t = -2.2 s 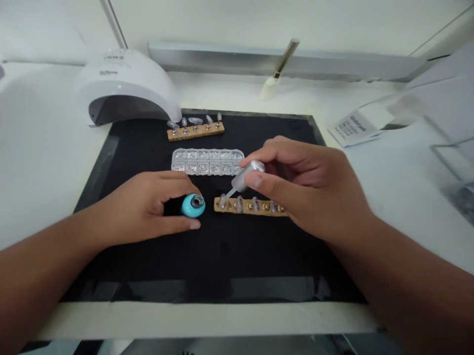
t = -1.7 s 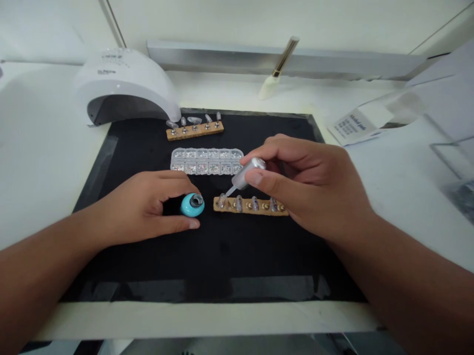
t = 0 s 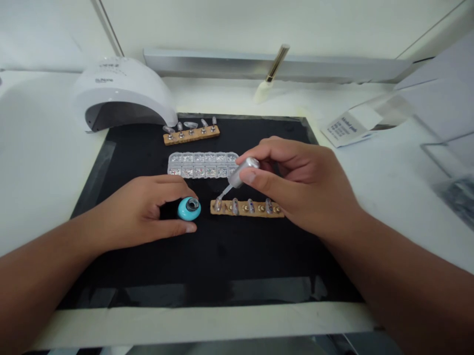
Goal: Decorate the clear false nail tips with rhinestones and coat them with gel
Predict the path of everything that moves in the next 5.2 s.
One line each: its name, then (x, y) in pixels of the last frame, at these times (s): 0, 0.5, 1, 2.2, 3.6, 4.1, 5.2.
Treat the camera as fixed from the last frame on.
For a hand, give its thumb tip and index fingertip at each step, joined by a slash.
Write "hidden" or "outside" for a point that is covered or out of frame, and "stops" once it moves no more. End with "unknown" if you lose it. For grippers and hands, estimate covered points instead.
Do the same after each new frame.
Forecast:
right hand: (233, 168)/(236, 170) (234, 168)/(238, 170) (235, 166)/(239, 170) (240, 164)/(240, 171) (238, 179)/(226, 176) (239, 167)/(227, 166) (241, 177)/(228, 173)

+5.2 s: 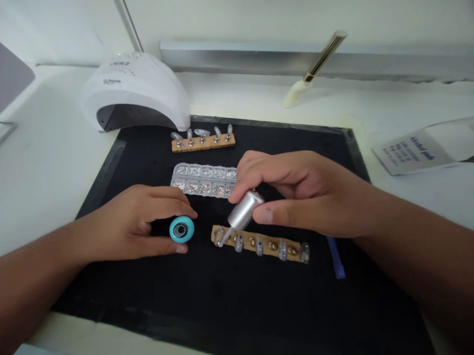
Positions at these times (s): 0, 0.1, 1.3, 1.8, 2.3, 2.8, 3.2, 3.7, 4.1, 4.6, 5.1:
silver polish cap with brush: (244, 211) (242, 212) (247, 199) (242, 209) (245, 196) (244, 202) (243, 203) (245, 202) (240, 206) (239, 207) (241, 201)
right hand: (246, 217)/(230, 205) (241, 218)/(228, 207) (247, 202)/(232, 193) (242, 214)/(228, 202) (242, 200)/(229, 190) (245, 207)/(231, 197) (242, 207)/(231, 199) (244, 204)/(232, 197) (237, 210)/(227, 199) (235, 210)/(226, 200) (236, 203)/(229, 196)

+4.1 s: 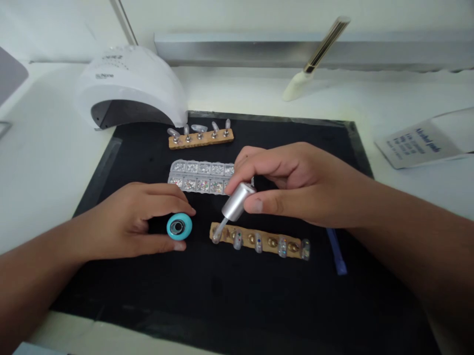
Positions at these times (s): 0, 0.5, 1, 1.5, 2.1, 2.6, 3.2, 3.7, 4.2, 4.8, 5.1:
turquoise gel polish bottle: (179, 227) (179, 227) (178, 226) (178, 227) (179, 226) (179, 227) (180, 222) (182, 210) (185, 209) (180, 208) (180, 210)
silver polish cap with brush: (238, 202) (237, 203) (239, 199) (238, 199) (237, 200) (238, 192) hidden hidden hidden (137, 225) (178, 199)
left hand: (183, 240)/(194, 221) (182, 239)/(195, 221) (182, 240)/(195, 220) (183, 240)/(195, 220) (183, 240)/(194, 221) (183, 240)/(195, 219) (184, 232)/(192, 215) (192, 219)/(190, 205) (197, 220)/(192, 204) (194, 218)/(184, 207) (195, 217)/(184, 207)
right hand: (235, 206)/(225, 196) (232, 207)/(223, 197) (233, 200)/(226, 193) (233, 202)/(229, 194) (232, 205)/(226, 194) (232, 194)/(228, 189) (244, 179)/(235, 177) (205, 181)/(219, 180) (173, 183)/(192, 187) (171, 215)/(179, 201) unknown

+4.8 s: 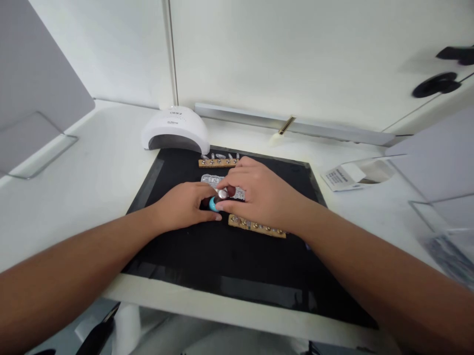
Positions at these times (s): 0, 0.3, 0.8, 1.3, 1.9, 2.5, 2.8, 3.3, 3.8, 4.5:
turquoise gel polish bottle: (214, 204) (216, 205) (252, 185) (288, 174) (283, 174) stops
silver polish cap with brush: (221, 195) (221, 195) (257, 170) (295, 165) (291, 162) stops
wooden holder with nail tips: (257, 227) (257, 227) (257, 227) (257, 227) (257, 227) (257, 227) (256, 229) (257, 231) (257, 233) (160, 162)
left hand: (217, 216)/(210, 208) (218, 214)/(211, 207) (243, 195)/(232, 190) (279, 177)/(271, 170) (227, 185)/(228, 169) (224, 229)/(226, 218) (224, 226)/(227, 219) (225, 229)/(226, 225) (224, 231)/(224, 227) (138, 171)/(132, 169)
right hand: (215, 204)/(219, 197) (260, 183)/(249, 166) (329, 205)/(321, 191) (333, 209)/(320, 199) (333, 209)/(317, 198) (332, 207)/(318, 195) (332, 207)/(316, 194) (331, 208)/(315, 196) (330, 209)/(315, 196) (325, 205)/(310, 194)

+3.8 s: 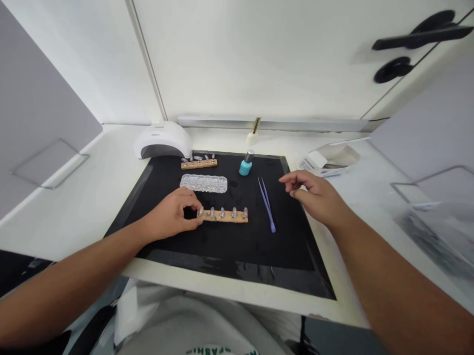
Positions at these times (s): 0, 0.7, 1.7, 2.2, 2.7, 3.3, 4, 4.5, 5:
wooden holder with nail tips: (223, 215) (149, 166) (163, 150) hidden hidden hidden hidden hidden hidden
left hand: (200, 217)/(200, 214) (133, 175)/(130, 174) (156, 159)/(151, 156) (147, 144)/(141, 139) (171, 133)/(169, 126) unknown

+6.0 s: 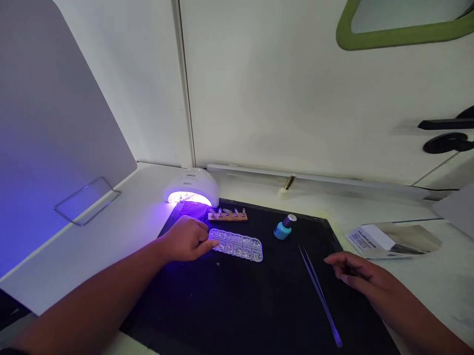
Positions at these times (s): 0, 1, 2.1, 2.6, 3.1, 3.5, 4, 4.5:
wooden holder with nail tips: (227, 216) (227, 216) (223, 219) (255, 309) (260, 328) stops
left hand: (217, 241)/(196, 248) (206, 228)/(205, 222) (210, 219)/(208, 211) (222, 300)/(229, 279) (224, 315)/(230, 304) (229, 309)/(232, 311) (231, 309)/(229, 310) (229, 311)/(234, 310)
right hand: (338, 267)/(325, 263) (327, 270)/(316, 262) (329, 271)/(316, 262) (326, 269)/(315, 258) (303, 331)/(297, 310) (292, 353)/(292, 345) (288, 342)/(291, 349) (287, 341)/(292, 352)

